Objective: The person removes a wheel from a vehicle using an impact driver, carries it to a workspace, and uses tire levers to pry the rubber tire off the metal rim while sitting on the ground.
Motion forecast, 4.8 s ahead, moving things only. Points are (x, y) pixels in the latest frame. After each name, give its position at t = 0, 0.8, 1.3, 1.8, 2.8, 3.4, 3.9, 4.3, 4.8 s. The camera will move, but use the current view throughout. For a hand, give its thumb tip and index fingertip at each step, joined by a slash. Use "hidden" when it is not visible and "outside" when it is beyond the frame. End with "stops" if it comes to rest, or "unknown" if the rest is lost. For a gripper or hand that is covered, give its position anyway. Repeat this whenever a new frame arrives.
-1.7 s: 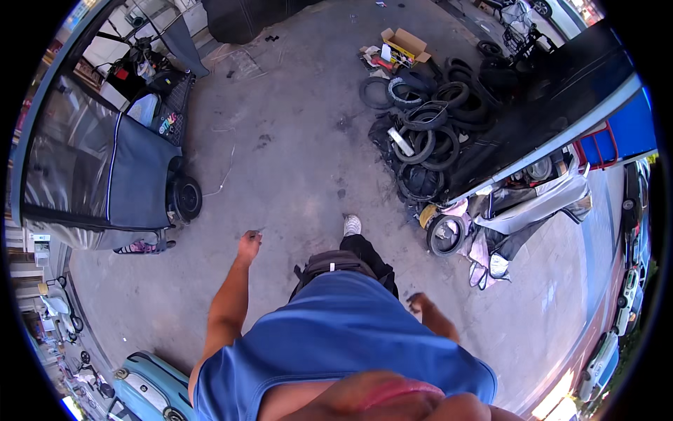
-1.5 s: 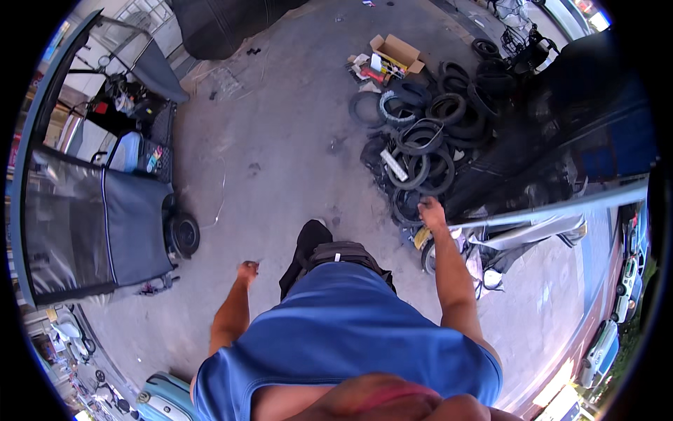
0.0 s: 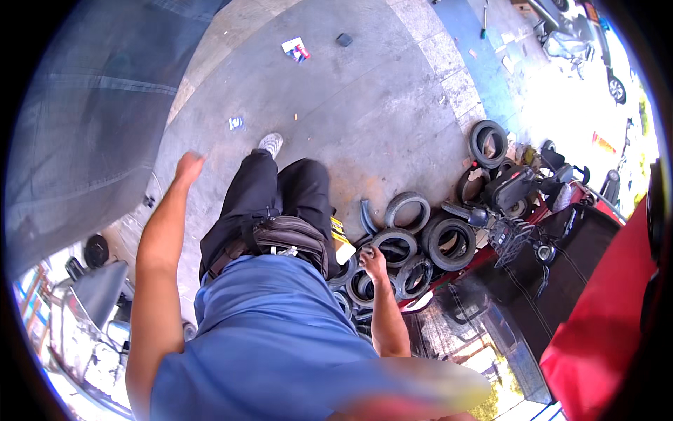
tire lever with green handle: (485, 18) (485, 18) (469, 13) (530, 39) (617, 82) hidden hidden hidden hidden
left hand: (199, 164)/(188, 163) (492, 29)/(484, 23) (470, 38)/(463, 33) (527, 42)/(523, 39) (615, 86)/(612, 84) (603, 46)/(601, 47) unknown
right hand: (358, 252)/(359, 248) (528, 89)/(528, 88) (530, 76)/(531, 78) (546, 87)/(542, 87) (591, 129)/(589, 129) (608, 51)/(607, 49) unknown

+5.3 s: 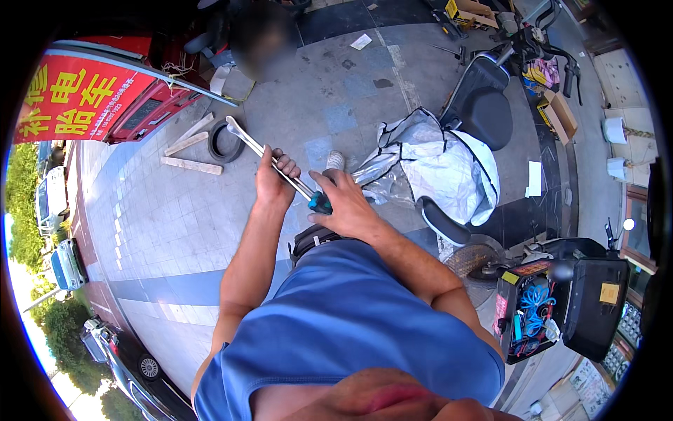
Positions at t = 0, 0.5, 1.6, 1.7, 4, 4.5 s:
tire lever with green handle: (276, 168) outside outside outside outside outside
tire lever with blue and black handle: (280, 165) (276, 8) outside outside outside outside
left hand: (266, 143)/(279, 151) outside outside outside outside outside
right hand: (316, 210)/(315, 177) (308, 29)/(305, 20) outside outside outside outside

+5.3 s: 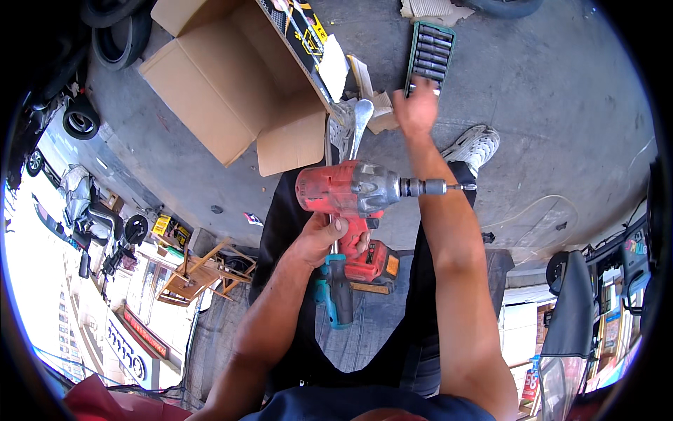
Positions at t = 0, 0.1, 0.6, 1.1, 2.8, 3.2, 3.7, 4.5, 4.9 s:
tire lever with green handle: (330, 226) (333, 215) (405, 343) hidden hidden hidden hidden hidden hidden
tire lever with blue and black handle: (341, 216) (343, 215) (381, 289) hidden hidden hidden hidden hidden hidden
red cordless impact driver: (352, 205) (355, 206) (386, 310) hidden hidden hidden hidden hidden hidden
green tray of sockets: (429, 61) (429, 63) (507, 134) (614, 341) hidden hidden hidden hidden hidden
drill bit with adapter: (440, 187) (443, 193) (486, 275) hidden hidden hidden hidden hidden hidden
left hand: (344, 221)/(362, 206) (351, 226)/(364, 209) (399, 336)/(401, 303) unknown
right hand: (395, 95)/(419, 75) (411, 78)/(449, 64) (487, 158)/(534, 124) (601, 351)/(625, 340) unknown

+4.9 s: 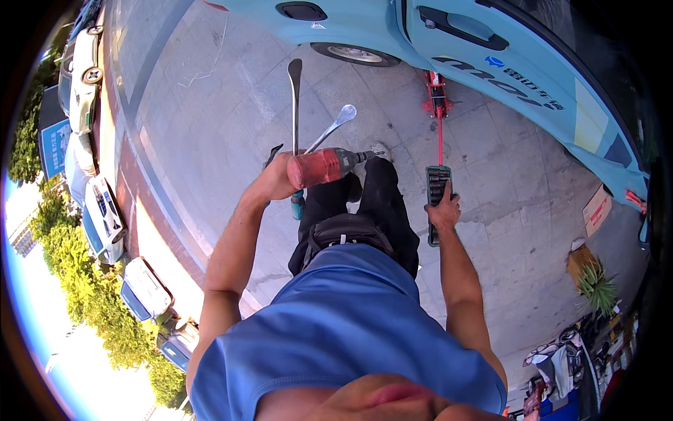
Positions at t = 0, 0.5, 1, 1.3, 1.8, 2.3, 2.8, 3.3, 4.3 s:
tire lever with green handle: (296, 137) (350, 101) (379, 104) (380, 109) (390, 109) stops
tire lever with blue and black handle: (310, 149) (349, 107) (383, 106) (383, 104) (401, 105) stops
red cordless impact driver: (319, 171) (354, 113) (391, 107) (404, 127) (400, 133) (401, 153) (392, 168) (381, 171) (373, 119)
green tray of sockets: (439, 200) (402, 126) (410, 113) stops
drill bit with adapter: (370, 155) (381, 110) hidden hidden hidden hidden hidden hidden hidden
left hand: (311, 184)/(314, 169) (339, 118)/(349, 112) (379, 113)/(387, 109) (384, 111)/(387, 110) (402, 105)/(408, 112) (384, 102)/(382, 100) (400, 113)/(407, 104) (408, 118)/(421, 119) (355, 103)/(362, 99)
right hand: (428, 209)/(451, 183) (393, 133)/(414, 122) (381, 115)/(387, 110) (400, 119)/(403, 121) (391, 130)/(399, 129) (396, 146)/(399, 148) (387, 156)/(391, 159) (376, 161)/(379, 164) (364, 120)/(372, 113)

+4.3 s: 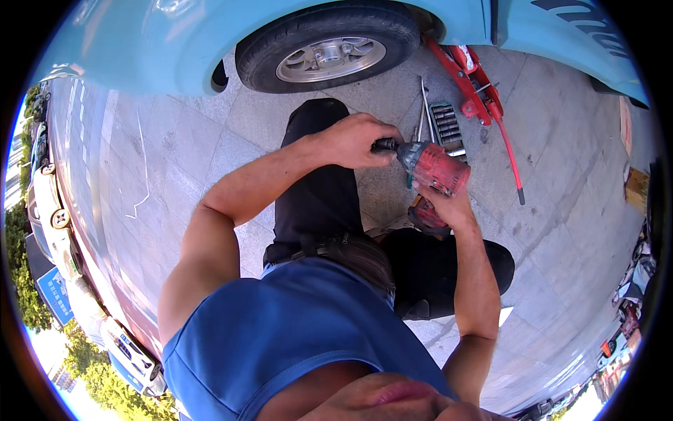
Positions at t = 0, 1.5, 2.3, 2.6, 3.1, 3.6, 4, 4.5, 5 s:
red cordless impact driver: (433, 177) (356, 114) (356, 108) (355, 108) (357, 110) (381, 133) (380, 108) (375, 107) (378, 103)
dark deep socket: (385, 144) (329, 60) (325, 56) (325, 55) (328, 61) (336, 84) (355, 57) (350, 56) (351, 52)
left hand: (389, 160)/(397, 144) (338, 68)/(339, 72) (333, 57)/(340, 66) (330, 56)/(340, 67) (321, 57)/(343, 65) (317, 62)/(328, 65) (352, 64)/(361, 68) (350, 61)/(357, 65) (351, 56)/(358, 62)
right hand: (416, 186)/(423, 166) (357, 112)/(356, 88) (359, 105)/(360, 96) (360, 107)/(360, 96) (363, 110)/(361, 97) (381, 137)/(378, 111) (379, 109)/(382, 93) (375, 105)/(377, 93) (384, 96)/(385, 92)

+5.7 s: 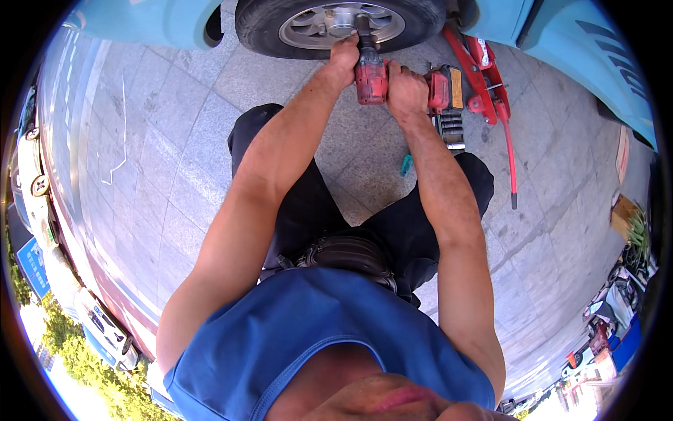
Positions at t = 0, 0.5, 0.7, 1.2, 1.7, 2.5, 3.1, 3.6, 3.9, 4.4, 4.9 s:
red cordless impact driver: (385, 82) (392, 112) (386, 114) (350, 88) (350, 85) (352, 91) (373, 117) (377, 93) (370, 86) stops
dark deep socket: (363, 24) (362, 56) (344, 61) (326, 37) (325, 33) (327, 42) (338, 77) (357, 44) (351, 40) (356, 43) (349, 42)
small metal lug nuts: hidden hidden (331, 59) hidden hidden hidden (339, 61) (318, 100) (268, 115) (283, 126) (324, 72)
left hand: (353, 30)/(370, 38) (348, 39)/(363, 44) (315, 40)/(325, 42) (328, 44)/(330, 47) (330, 41)/(331, 45) (315, 39)/(328, 42) (334, 45)/(342, 52) (320, 97)/(297, 94) (284, 114)/(264, 118) (284, 121)/(272, 129) (331, 57)/(333, 58)
right hand: (393, 75)/(395, 72) (401, 111)/(398, 92) (390, 114)/(385, 96) (357, 87)/(356, 73) (355, 84)/(355, 75) (360, 88)/(360, 81) (380, 114)/(375, 100) (384, 90)/(385, 79) (376, 83)/(375, 75) stops

